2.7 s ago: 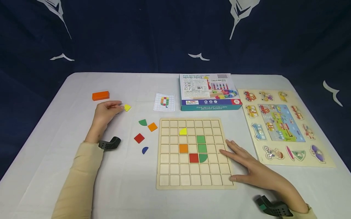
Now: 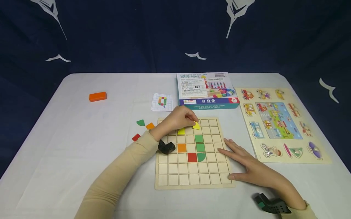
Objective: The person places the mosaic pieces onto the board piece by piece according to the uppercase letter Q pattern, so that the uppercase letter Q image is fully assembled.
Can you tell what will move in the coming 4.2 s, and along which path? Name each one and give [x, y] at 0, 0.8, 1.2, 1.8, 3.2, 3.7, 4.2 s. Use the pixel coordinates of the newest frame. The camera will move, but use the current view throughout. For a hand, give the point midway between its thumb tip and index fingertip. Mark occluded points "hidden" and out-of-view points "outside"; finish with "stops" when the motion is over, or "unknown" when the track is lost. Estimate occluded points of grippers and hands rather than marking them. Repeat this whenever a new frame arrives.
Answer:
green quarter-circle mosaic piece: [141, 122] [141, 122] [141, 122] [141, 122] [141, 123] [142, 123] [149, 120]
left hand: [200, 123] [201, 129] [197, 123] [148, 113] [147, 122] [146, 121] [153, 118]

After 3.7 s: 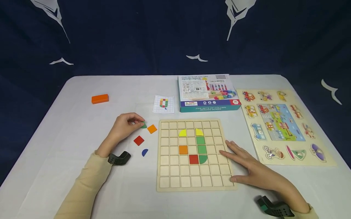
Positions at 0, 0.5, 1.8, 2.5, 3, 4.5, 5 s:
green quarter-circle mosaic piece: [144, 125] [151, 122] [183, 157] stops
left hand: [147, 123] [154, 120] [186, 154] [187, 158] [187, 156] [143, 140] [143, 140]

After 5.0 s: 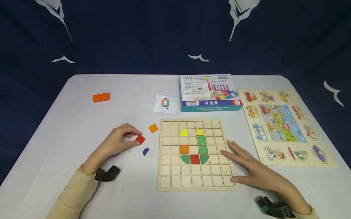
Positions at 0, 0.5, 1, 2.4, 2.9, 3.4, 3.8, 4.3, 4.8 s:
red square mosaic piece: [140, 139] [141, 140] [141, 142] [192, 130] stops
left hand: [144, 139] [145, 140] [143, 140] [195, 128] [195, 130] [178, 121] [156, 125] [158, 128] [157, 129]

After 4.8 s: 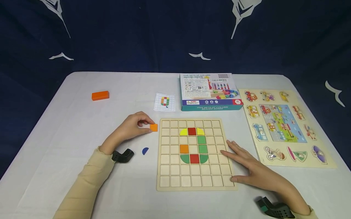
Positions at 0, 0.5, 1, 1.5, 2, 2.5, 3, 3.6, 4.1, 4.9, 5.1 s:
orange square mosaic piece: [154, 128] [154, 128] [170, 127] [184, 135] [184, 140] stops
left hand: [157, 128] [156, 127] [171, 127] [185, 134] [185, 139] [186, 139] [161, 127] [149, 142] [151, 149] [150, 151] [149, 152]

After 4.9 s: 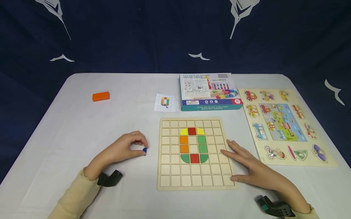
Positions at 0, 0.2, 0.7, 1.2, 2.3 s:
blue semicircle mosaic piece: [145, 150] [144, 151] [169, 148] [203, 165] hidden
left hand: [150, 151] [149, 152] [173, 146] [206, 163] unknown

